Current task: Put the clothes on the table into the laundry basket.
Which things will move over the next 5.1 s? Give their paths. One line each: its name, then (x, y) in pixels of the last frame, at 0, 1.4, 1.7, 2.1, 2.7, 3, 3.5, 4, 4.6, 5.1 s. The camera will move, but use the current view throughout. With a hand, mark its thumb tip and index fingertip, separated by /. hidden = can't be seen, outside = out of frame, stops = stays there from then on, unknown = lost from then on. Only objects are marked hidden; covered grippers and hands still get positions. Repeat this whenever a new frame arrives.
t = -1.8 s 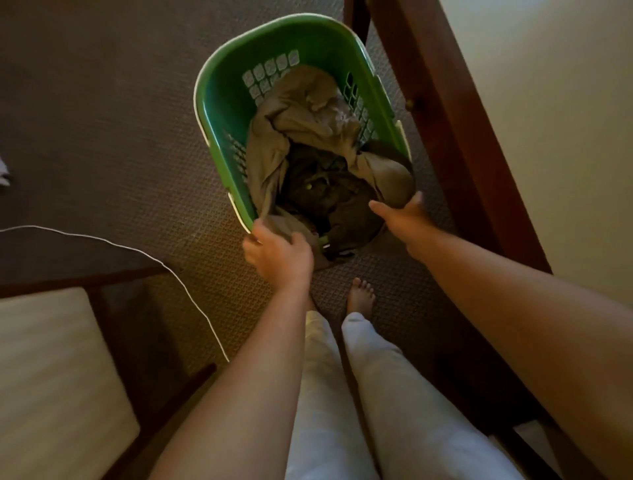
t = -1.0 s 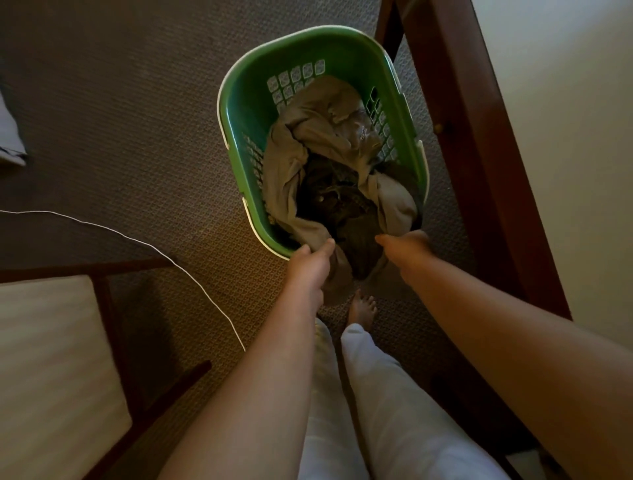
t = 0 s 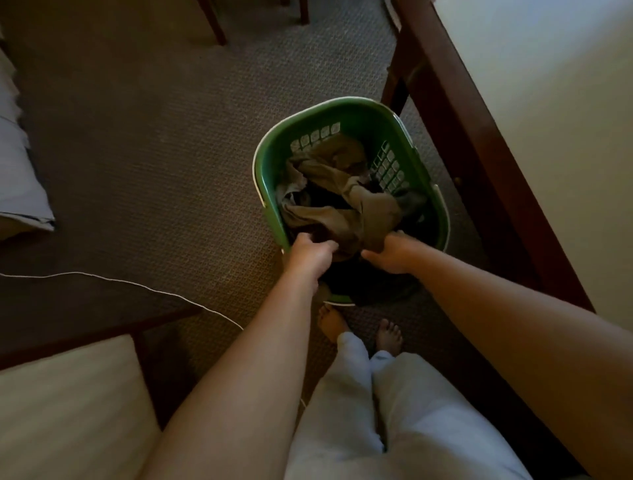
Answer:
left hand: (338, 240)/(322, 236) (311, 253)/(271, 236) (296, 262)/(291, 257) (352, 249)/(347, 245) (352, 232)/(317, 188) (348, 232)/(317, 199) (345, 230)/(316, 199) (359, 257)/(329, 242) (350, 246)/(336, 237) (379, 194)/(361, 157)
right hand: (362, 253)/(387, 236) (357, 232)/(360, 194) (357, 236)/(352, 182) (364, 242)/(360, 189) (364, 230)/(341, 180) (351, 218)/(335, 191) (351, 220)/(334, 191) (363, 253)/(377, 222) (366, 243)/(369, 224) (397, 203)/(401, 168)

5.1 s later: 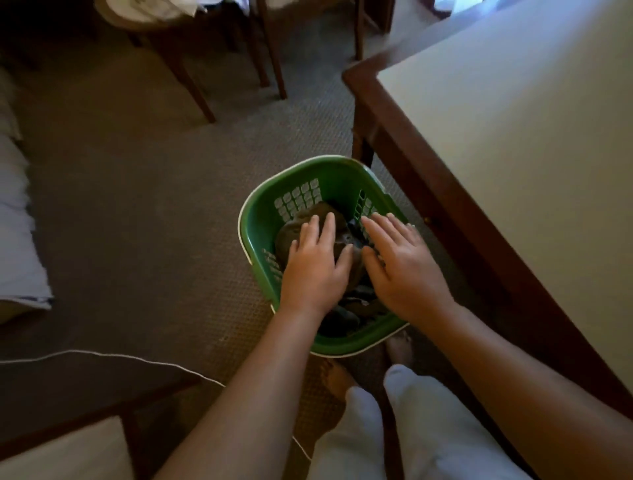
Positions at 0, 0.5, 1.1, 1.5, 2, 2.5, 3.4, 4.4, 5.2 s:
left hand: (349, 242)/(330, 210) (549, 210)/(543, 137) outside outside outside outside outside outside outside
right hand: (366, 248)/(367, 216) (591, 232)/(609, 180) outside outside outside outside outside outside outside

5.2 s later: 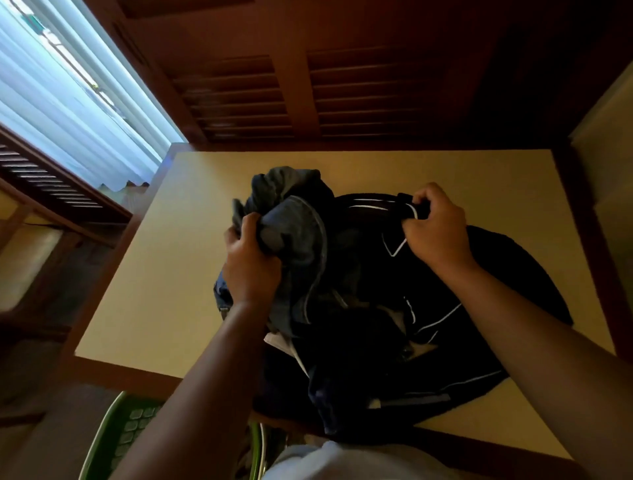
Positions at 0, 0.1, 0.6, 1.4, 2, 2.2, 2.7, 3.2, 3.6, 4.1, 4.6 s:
blue denim jeans: (302, 267) (301, 271) (305, 279) (210, 317) (71, 464) (69, 472) (96, 463) (90, 448) (108, 439) stops
black garment with white piping: (455, 297) (459, 304) (464, 306) (328, 311) (106, 452) (104, 473) outside outside outside outside (177, 468)
left hand: (263, 251)/(260, 218) (261, 256)/(258, 226) (331, 312)/(322, 241) (157, 353)/(143, 308) outside outside outside outside outside outside/(150, 445) (222, 446)/(207, 418)
right hand: (411, 221)/(413, 208) (428, 237)/(428, 218) (381, 312)/(388, 239) (265, 302)/(255, 283) (49, 465)/(29, 454) outside outside/(56, 471) outside outside (196, 447)/(200, 417) (247, 413)/(246, 391)

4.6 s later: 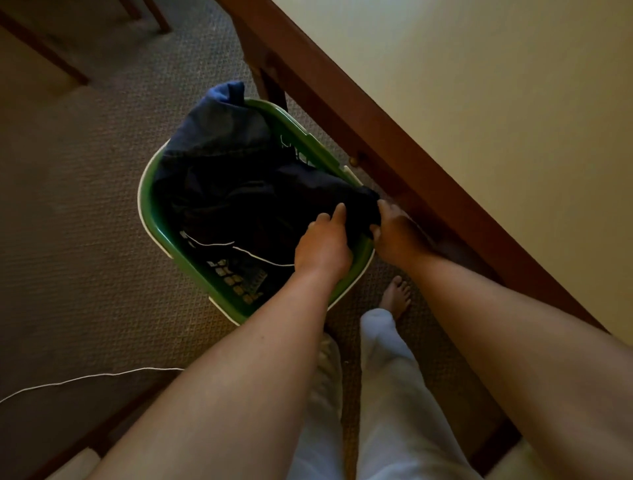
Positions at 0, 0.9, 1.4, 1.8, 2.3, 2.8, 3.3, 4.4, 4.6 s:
blue denim jeans: (216, 139) (216, 139) (216, 139) (216, 139) (216, 139) (226, 172) (232, 187) (231, 179) (231, 179)
black garment with white piping: (282, 223) (256, 236) (261, 223) (239, 216) (246, 232) (280, 229) stops
left hand: (342, 238)/(336, 198) (247, 253)/(251, 243) (242, 214)/(228, 204) (261, 241)/(256, 229) (202, 204)/(162, 179) (271, 226)/(220, 185) (269, 217)/(241, 200) (295, 254)/(263, 232) (300, 251)/(268, 231)
right hand: (374, 226)/(378, 203) (268, 176)/(257, 175) (310, 238)/(307, 236) (254, 172)/(251, 159) (231, 189)/(214, 148) (286, 223)/(244, 172) (275, 215)/(252, 182) (308, 261)/(285, 221) (312, 252)/(287, 220)

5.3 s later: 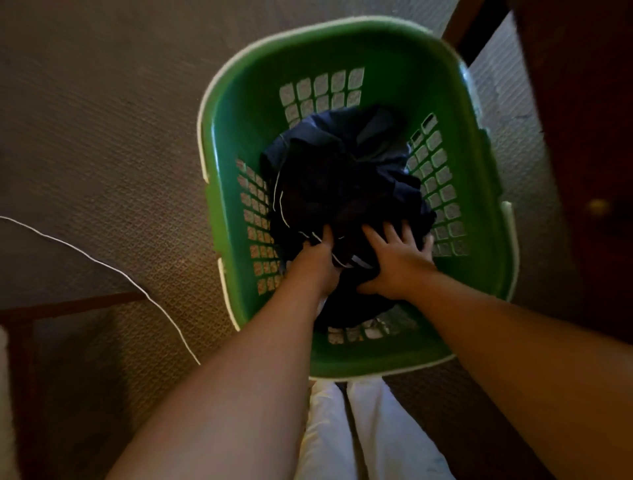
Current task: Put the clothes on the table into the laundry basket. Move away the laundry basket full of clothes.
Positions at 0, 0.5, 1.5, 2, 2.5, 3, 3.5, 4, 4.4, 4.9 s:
green plastic laundry basket: (356, 198) (356, 198) (356, 198) (356, 198) (356, 198) (356, 198) (345, 192) (233, 108) outside outside
blue denim jeans: (326, 134) (326, 134) (326, 134) (326, 134) (326, 134) (326, 134) (351, 93) outside outside outside
black garment with white piping: (348, 223) (349, 224) (349, 224) (349, 224) (349, 224) (349, 224) (339, 210) (236, 131) outside outside
left hand: (347, 263)/(328, 219) (388, 254)/(371, 171) unknown
right hand: (354, 285)/(364, 217) (375, 307)/(433, 203) unknown

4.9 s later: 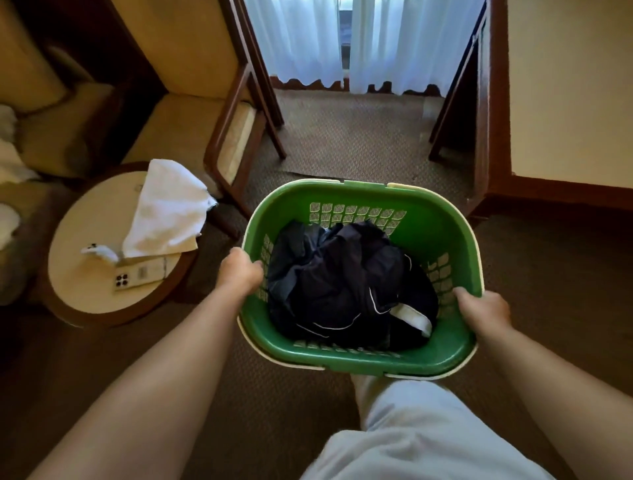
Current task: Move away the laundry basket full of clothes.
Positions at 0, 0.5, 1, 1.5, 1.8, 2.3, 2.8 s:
green plastic laundry basket: (359, 279) (332, 215) (353, 173) (379, 166) (387, 159) (396, 164) (397, 157)
blue denim jeans: (294, 262) (281, 190) (324, 138) (377, 123) (397, 122) (410, 133) (412, 128)
black garment with white piping: (358, 287) (332, 227) (354, 187) (379, 174) (383, 167) (395, 169) (395, 159)
left hand: (260, 262)/(242, 262) (252, 181)/(239, 182) (303, 118)/(298, 115) (358, 101)/(357, 102) (381, 97)/(381, 99) (396, 109)/(397, 110) (379, 128)/(406, 117)
right hand: (455, 290)/(461, 305) (414, 229)/(419, 253) (415, 223)/(404, 246) (406, 231)/(388, 247) (391, 222)/(370, 232) (386, 220)/(372, 229) (384, 172)/(402, 192)

